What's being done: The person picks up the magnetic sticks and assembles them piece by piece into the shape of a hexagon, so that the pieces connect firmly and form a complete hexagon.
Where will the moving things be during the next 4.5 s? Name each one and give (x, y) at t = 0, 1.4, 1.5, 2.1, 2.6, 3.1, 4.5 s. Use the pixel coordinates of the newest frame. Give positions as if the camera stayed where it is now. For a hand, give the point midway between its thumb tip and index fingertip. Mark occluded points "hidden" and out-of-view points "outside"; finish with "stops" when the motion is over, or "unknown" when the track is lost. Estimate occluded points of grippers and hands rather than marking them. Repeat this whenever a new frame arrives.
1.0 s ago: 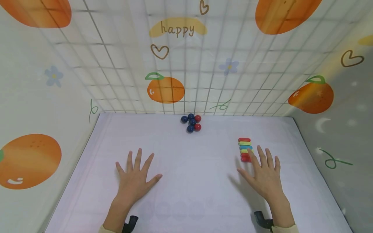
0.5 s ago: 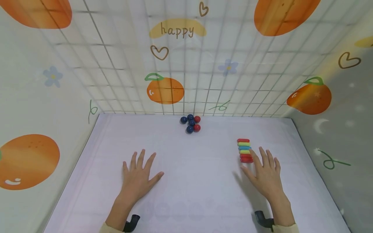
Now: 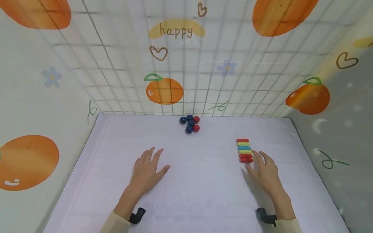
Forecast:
dark blue magnetic ball: (189, 129) (189, 129) (189, 129) (188, 129) (187, 130) (180, 134) (154, 154)
red magnetic stick: (246, 161) (246, 161) (246, 161) (245, 161) (245, 162) (235, 159) (191, 155)
left hand: (165, 157) (188, 129) (188, 129) (188, 130) (188, 129) (180, 135) (154, 154)
right hand: (248, 159) (249, 160) (249, 161) (249, 163) (247, 163) (236, 161) (192, 156)

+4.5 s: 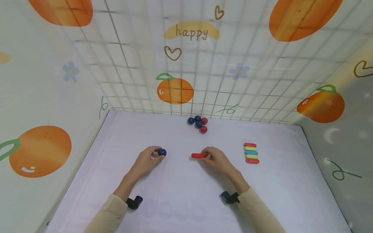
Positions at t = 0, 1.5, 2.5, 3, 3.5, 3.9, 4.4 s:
red magnetic stick: (198, 155) (176, 154) (172, 155) stops
left hand: (162, 152) (165, 155) (172, 155) stops
right hand: (199, 157) (178, 155) (174, 155) (182, 147) (205, 131) stops

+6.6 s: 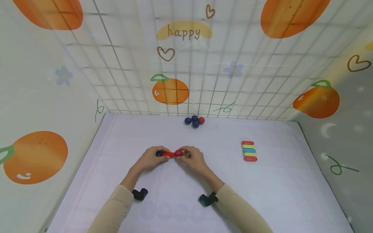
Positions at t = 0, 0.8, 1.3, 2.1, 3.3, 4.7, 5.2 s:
red magnetic stick: (250, 159) (250, 159) (250, 159) (250, 159) (251, 159) (225, 158) (206, 154)
right hand: (177, 153) (175, 155) (184, 156) (216, 160) (253, 159) (226, 158) (208, 155)

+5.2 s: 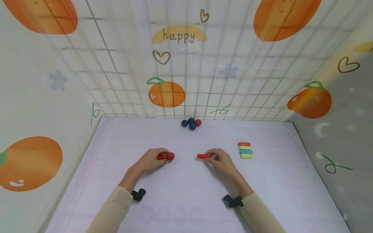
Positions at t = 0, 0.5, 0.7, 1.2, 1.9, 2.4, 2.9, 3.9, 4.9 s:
red magnetic stick: (203, 156) (190, 156) (185, 156) (180, 156) (175, 158) stops
dark blue magnetic ball: (192, 126) (192, 126) (192, 126) (192, 126) (192, 126) (192, 126) (192, 126) (191, 127) (192, 134)
right hand: (205, 157) (191, 156) (187, 156) (182, 156) (176, 158) (182, 149) (191, 134) (191, 127) (191, 135)

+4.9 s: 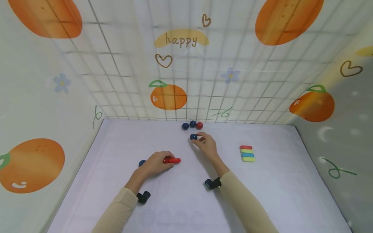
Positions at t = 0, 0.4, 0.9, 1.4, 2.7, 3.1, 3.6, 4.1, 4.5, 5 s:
dark blue magnetic ball: (194, 137) (194, 142) (192, 152) (186, 159) (181, 160) stops
right hand: (193, 137) (193, 143) (191, 152) (185, 159) (209, 161) (230, 161) (248, 160) (250, 159) (250, 161) (248, 162)

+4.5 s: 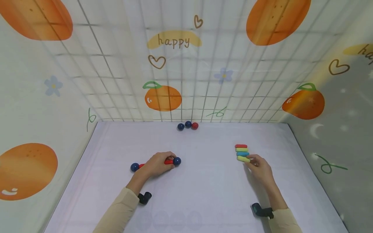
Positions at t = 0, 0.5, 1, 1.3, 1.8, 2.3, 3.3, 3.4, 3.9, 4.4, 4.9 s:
dark blue magnetic ball: (135, 168) (135, 168) (135, 168) (135, 168) (135, 167) (135, 168) (133, 168) (132, 168) (126, 170) stops
yellow magnetic stick: (244, 159) (242, 160) (227, 160) (218, 160) (201, 161) (193, 161) (186, 159) (185, 159) (180, 160) stops
right hand: (245, 160) (244, 161) (228, 161) (220, 161) (203, 161) (194, 160) (187, 159) (186, 159) (181, 160) (190, 148) (197, 130)

